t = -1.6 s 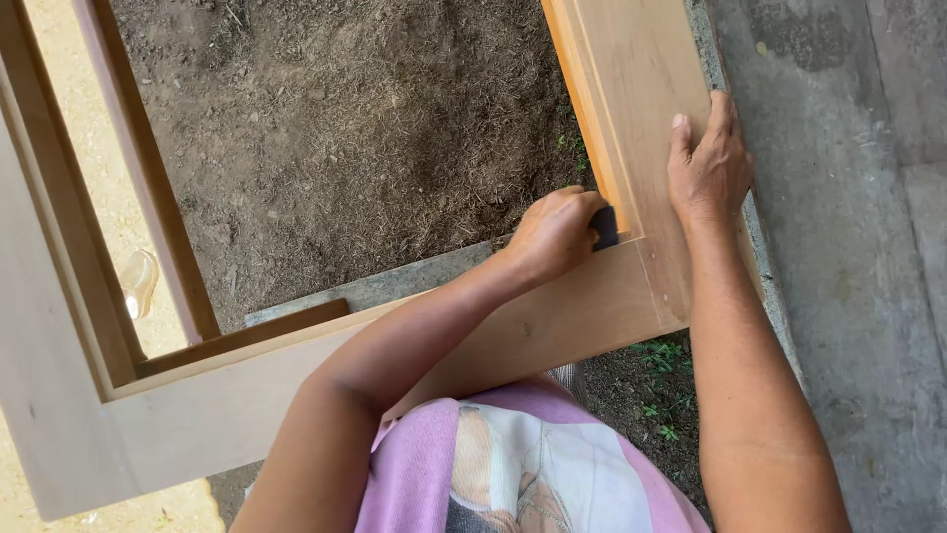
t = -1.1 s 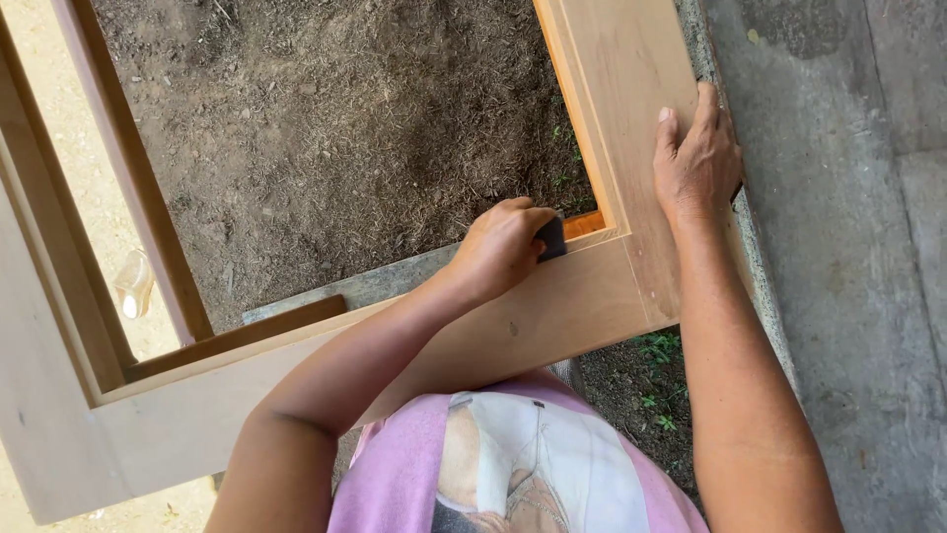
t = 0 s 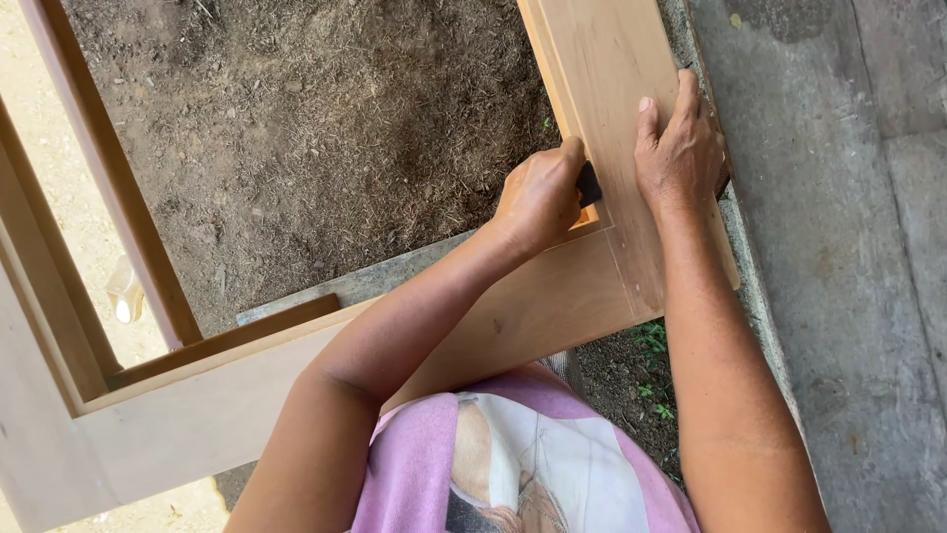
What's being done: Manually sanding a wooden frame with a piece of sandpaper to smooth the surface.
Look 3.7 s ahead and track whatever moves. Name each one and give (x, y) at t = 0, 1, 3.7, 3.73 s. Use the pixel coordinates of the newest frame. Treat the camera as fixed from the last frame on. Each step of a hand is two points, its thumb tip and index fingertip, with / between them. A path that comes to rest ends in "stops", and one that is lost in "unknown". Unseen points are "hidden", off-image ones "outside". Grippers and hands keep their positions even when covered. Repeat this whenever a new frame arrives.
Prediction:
small dark gray sandpaper piece: (586, 185) (453, 261) (185, 372) (184, 373)
left hand: (571, 192)/(569, 165) (445, 268)/(445, 244) (186, 376)/(174, 369) (184, 378)/(171, 370)

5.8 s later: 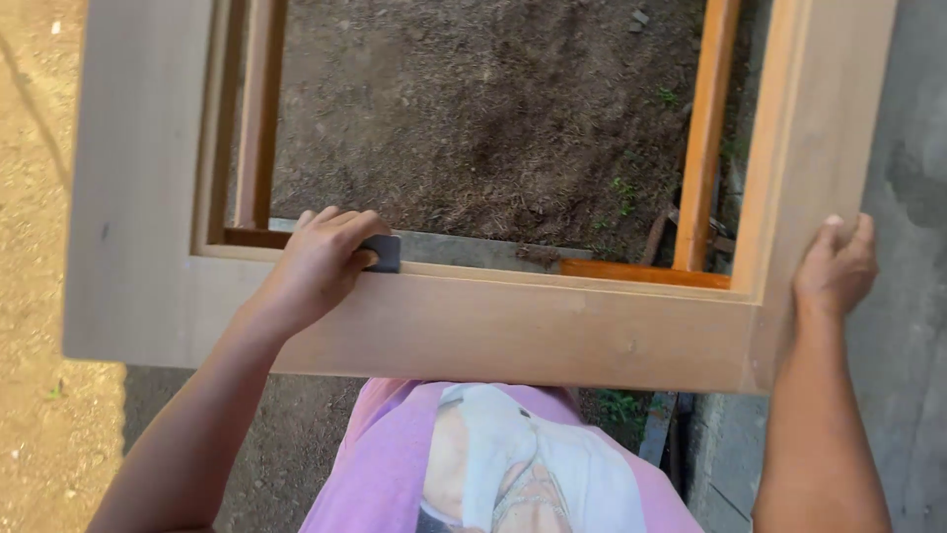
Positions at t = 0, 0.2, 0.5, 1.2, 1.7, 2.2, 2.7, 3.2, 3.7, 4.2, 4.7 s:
small dark gray sandpaper piece: (380, 253) (490, 263) (632, 274) (728, 281) (770, 259) (750, 361) (452, 318) (654, 353) (402, 330) (483, 334) (238, 322)
left hand: (377, 263)/(388, 245) (475, 268)/(489, 250) (619, 275)/(633, 259) (720, 279)/(733, 268) (744, 262)/(766, 249) (737, 363)/(768, 337) (504, 353)/(437, 307) (691, 412)/(639, 332) (459, 347)/(371, 313) (536, 392)/(465, 323) (330, 381)/(247, 308)
right hand: (832, 224)/(863, 217) (827, 218)/(858, 212) (827, 215)/(860, 209) (824, 215)/(881, 195) (823, 217)/(876, 197) (811, 216)/(870, 195) (809, 224)/(856, 200) (804, 231)/(853, 204) (802, 223)/(843, 199) (629, 286)/(658, 238) (584, 250)/(610, 206)

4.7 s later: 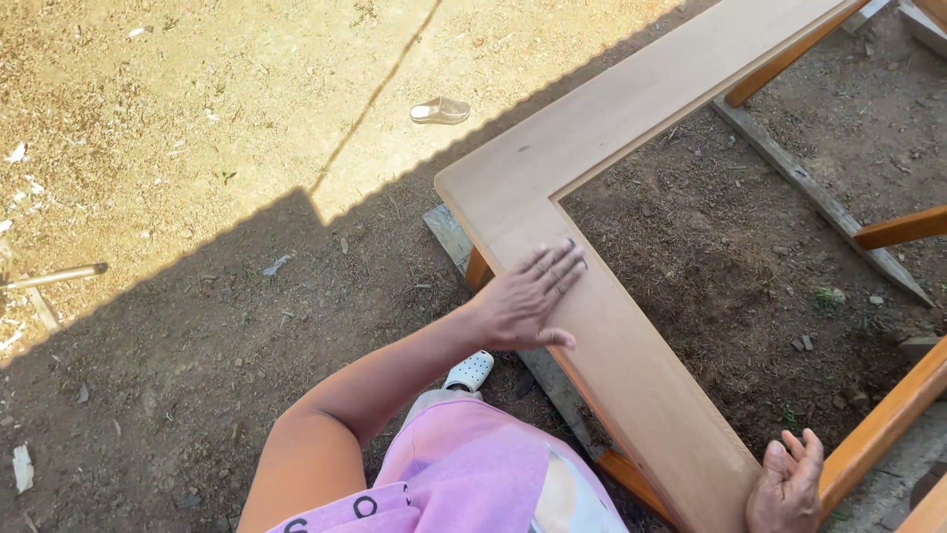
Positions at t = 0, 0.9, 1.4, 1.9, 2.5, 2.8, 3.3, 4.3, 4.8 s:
small dark gray sandpaper piece: (568, 258) (493, 154) (483, 178) (453, 158) (559, 244) (515, 156) (489, 137) (499, 181) (479, 165)
left hand: (575, 342)/(576, 256) (523, 238)/(510, 163) (506, 264)/(499, 187) (492, 244)/(471, 169) (565, 336)/(566, 248) (549, 242)/(534, 166) (526, 221)/(506, 147) (519, 275)/(517, 195) (512, 255)/(499, 179)
right hand: (774, 442)/(812, 432) (799, 456)/(808, 458) (847, 413)/(847, 401) (839, 408)/(841, 400) (811, 450)/(814, 443) (806, 458)/(809, 460) (806, 457)/(807, 465) (843, 430)/(817, 433) unknown

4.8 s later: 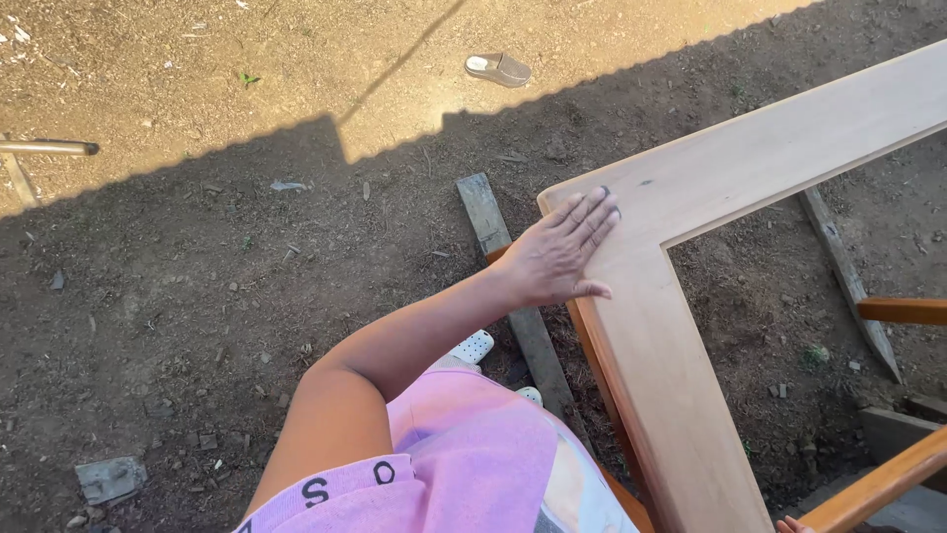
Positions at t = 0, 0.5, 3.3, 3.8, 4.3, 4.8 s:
small dark gray sandpaper piece: (602, 201) (694, 432) (612, 341) (722, 443) (720, 481) (731, 455)
left hand: (614, 310)/(619, 221) (664, 514)/(707, 438) (654, 399)/(609, 336) outside/(728, 445) (697, 347)/(700, 283) (715, 355)/(725, 298)

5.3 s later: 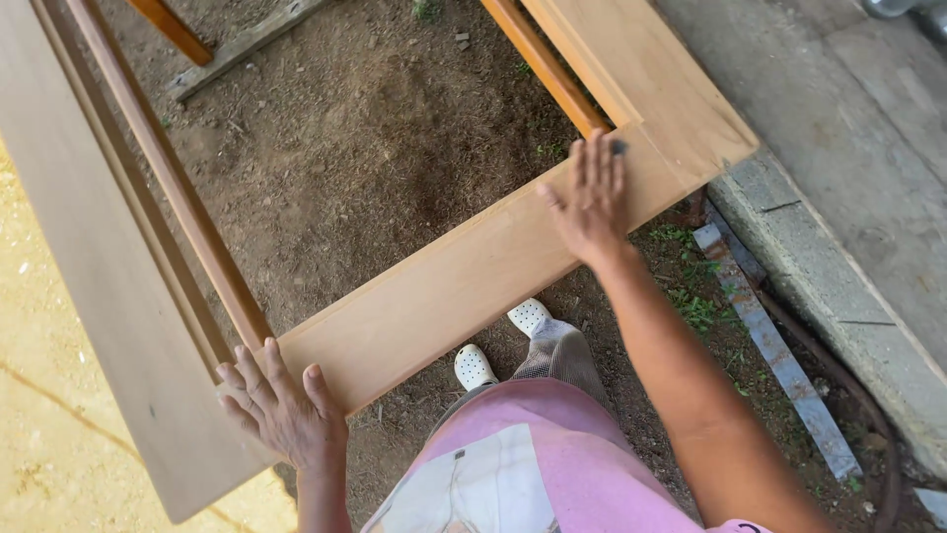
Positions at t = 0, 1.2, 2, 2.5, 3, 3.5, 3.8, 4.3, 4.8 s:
small dark gray sandpaper piece: (608, 151) (526, 213) (588, 181) (642, 146) (688, 104) (709, 84) (674, 90) (664, 29) (676, 30)
left hand: (311, 364)/(265, 342) (315, 363)/(273, 340) (321, 366)/(281, 341) (319, 365)/(278, 340) (320, 355)/(272, 338) (456, 261)/(407, 232) (463, 252)/(408, 231) (453, 247)/(398, 236) (454, 248)/(401, 239)
right hand: (539, 189)/(579, 140) (514, 282)/(524, 215) (565, 234)/(593, 176) (606, 185)/(640, 138) (657, 154)/(684, 106) (683, 139)/(699, 88) (672, 150)/(677, 91) (650, 85)/(658, 29) (658, 85)/(668, 31)

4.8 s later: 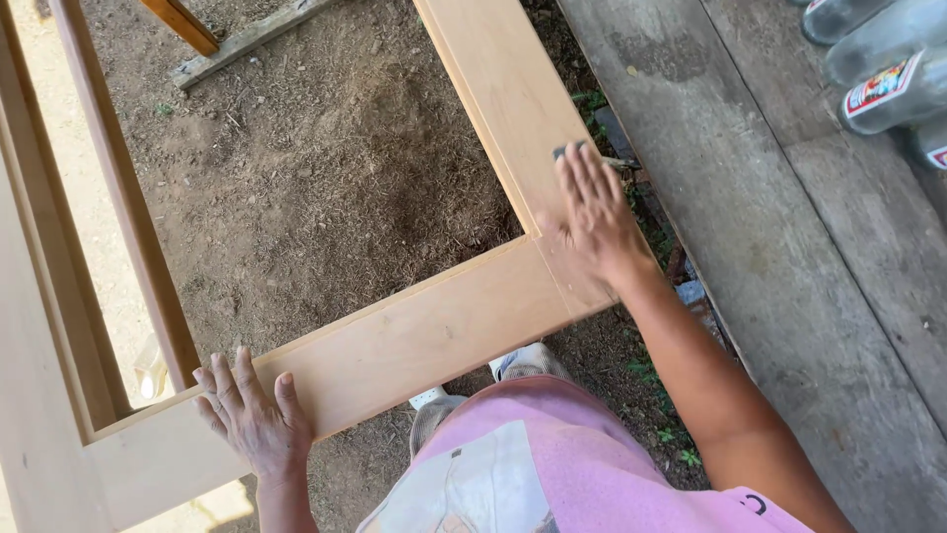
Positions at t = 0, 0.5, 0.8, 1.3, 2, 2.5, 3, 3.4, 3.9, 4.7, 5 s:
small dark gray sandpaper piece: (570, 157) (589, 256) (595, 240) (639, 268) (433, 309) (333, 351) (486, 326) (527, 253) (473, 64) (588, 217) (536, 89)
left hand: (282, 373)/(240, 349) (296, 383)/(260, 348) (303, 395)/(271, 356) (309, 413)/(285, 365) (246, 463)/(226, 401) (125, 491)/(91, 458) (122, 492)/(92, 461) (154, 464)/(110, 441) (274, 380)/(213, 367) (273, 363)/(216, 358) (272, 366)/(211, 364)
right hand: (542, 214)/(567, 153) (557, 310)/(591, 252) (535, 284)/(587, 236) (573, 288)/(627, 251) (410, 358)/(436, 301) (325, 411)/(347, 347) (460, 382)/(487, 317) (506, 307)/(527, 246) (469, 121)/(473, 65) (585, 289)/(589, 222) (534, 151)/(538, 91)

